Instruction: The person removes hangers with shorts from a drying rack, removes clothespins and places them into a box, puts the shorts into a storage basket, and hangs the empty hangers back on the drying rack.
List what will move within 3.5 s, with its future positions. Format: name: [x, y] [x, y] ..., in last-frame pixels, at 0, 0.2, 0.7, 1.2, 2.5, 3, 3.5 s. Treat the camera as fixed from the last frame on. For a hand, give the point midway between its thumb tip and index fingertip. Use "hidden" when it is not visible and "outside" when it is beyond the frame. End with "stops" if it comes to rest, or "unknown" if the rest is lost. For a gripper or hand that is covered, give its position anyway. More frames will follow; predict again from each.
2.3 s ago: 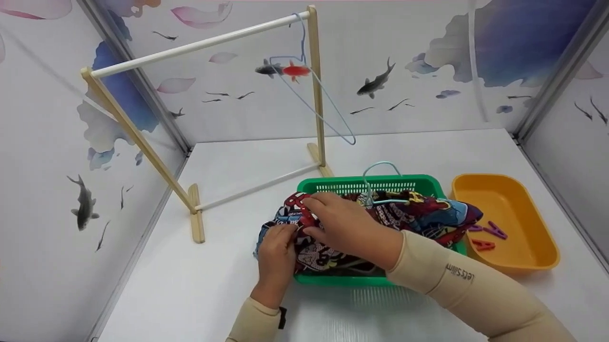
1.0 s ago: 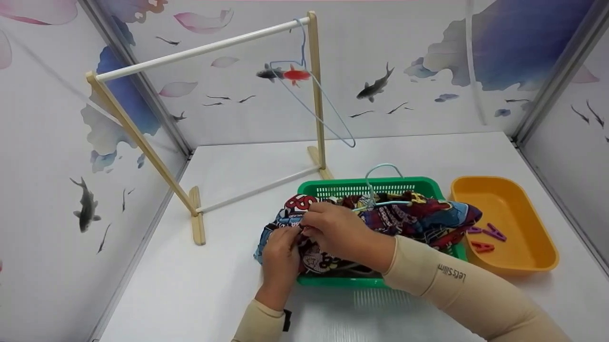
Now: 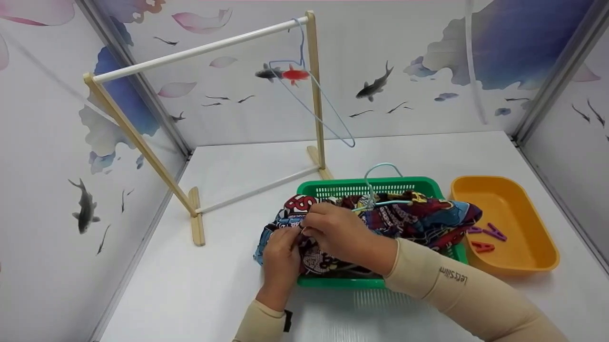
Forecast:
red clothespin: hidden hidden hidden [325, 226] [444, 212] [492, 200] [499, 201]
colorful comic-print shorts: [376, 225] [376, 225] [378, 223] [384, 220] [366, 235] stops
right hand: [310, 231] [309, 230] [310, 228] [326, 228] [446, 214] [490, 201] [490, 204]

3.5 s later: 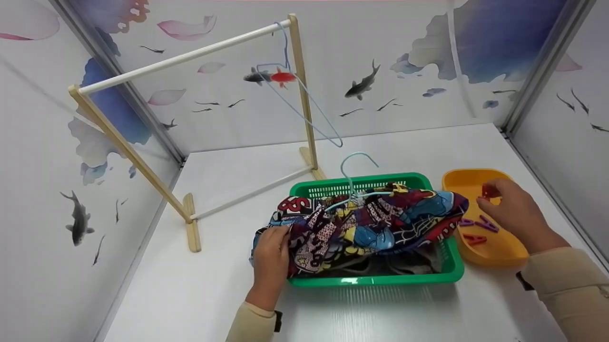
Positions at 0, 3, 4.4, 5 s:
red clothespin: [488, 192] [502, 244] stops
yellow clothespin: [401, 189] [401, 189] [401, 189] [415, 207]
mint green wire hanger: [355, 198] [355, 198] [355, 198] [368, 210]
right hand: [480, 195] [497, 230] [417, 215] [424, 216]

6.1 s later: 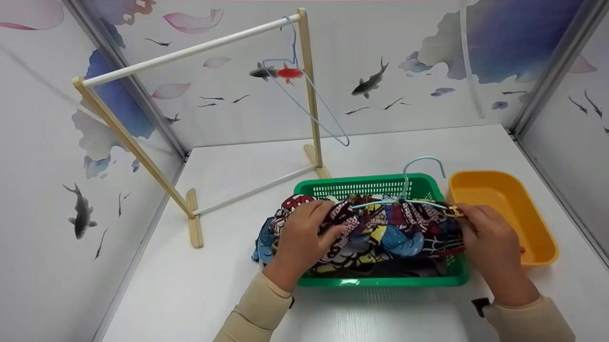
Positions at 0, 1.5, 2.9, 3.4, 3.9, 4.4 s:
yellow clothespin: [454, 212] [478, 215] [502, 217] [495, 217] [486, 213] [472, 204]
mint green wire hanger: [403, 203] [428, 203] [465, 192] [451, 194] [433, 197] [419, 195]
left hand: [344, 215] [323, 207] [333, 216] [346, 239] [351, 254] [350, 262]
right hand: [459, 210] [483, 215] [504, 217] [500, 215] [489, 213] [480, 204]

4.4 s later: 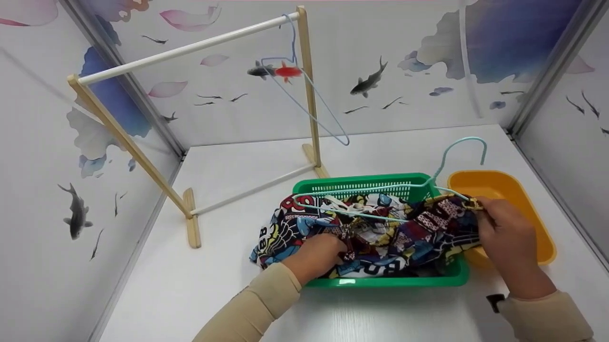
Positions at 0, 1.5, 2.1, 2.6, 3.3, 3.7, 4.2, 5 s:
yellow clothespin: [472, 204] [438, 201] [430, 201] [427, 203] [423, 205] [418, 201] [422, 199] [420, 194]
mint green wire hanger: [419, 196] [383, 202] [373, 207] [371, 210] [365, 209] [359, 206] [344, 205] [321, 206]
left hand: [349, 262] [338, 226] [336, 212] [343, 211] [334, 212] [327, 208] [314, 205] [289, 210]
right hand: [479, 204] [445, 201] [437, 203] [435, 205] [430, 207] [427, 205] [429, 204] [429, 199]

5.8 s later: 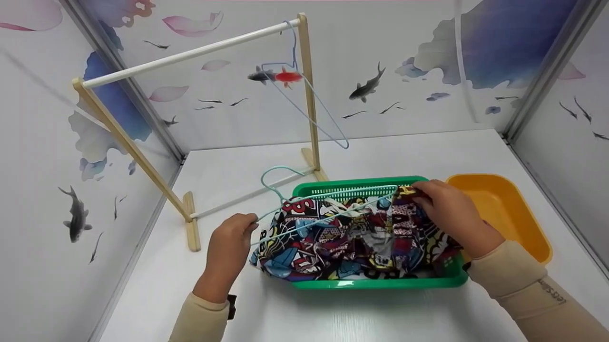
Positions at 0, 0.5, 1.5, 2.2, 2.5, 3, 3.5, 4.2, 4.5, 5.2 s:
yellow clothespin: [407, 191] [385, 194] hidden hidden hidden [457, 202] hidden hidden hidden hidden
mint green wire hanger: [290, 217] [280, 219] [286, 220] [287, 222] [284, 224] [276, 224] [258, 214] [251, 199] [250, 180] [257, 160]
left hand: [262, 223] [251, 229] [256, 233] [259, 239] [257, 243] [252, 249] [244, 248] [248, 232] [253, 214] [269, 182]
right hand: [416, 195] [393, 200] [383, 202] [395, 189] [412, 188] [452, 201] [452, 217] [450, 222] unknown

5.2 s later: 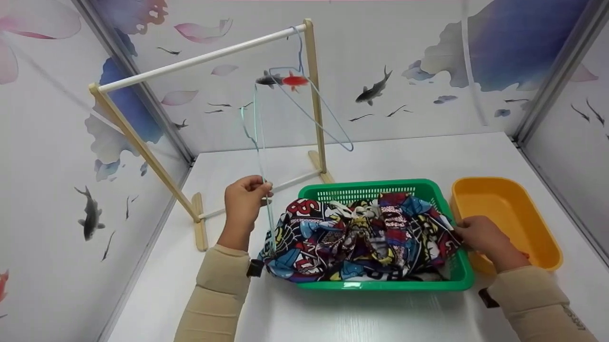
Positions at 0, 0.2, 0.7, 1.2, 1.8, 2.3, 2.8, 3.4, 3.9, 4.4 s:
mint green wire hanger: [263, 161] [262, 151] [261, 122] [260, 108] [255, 95] [251, 93] [252, 96] [265, 94] stops
left hand: [274, 184] [279, 172] [285, 145] [286, 129] [280, 114] [276, 112] [277, 114] [285, 113] stops

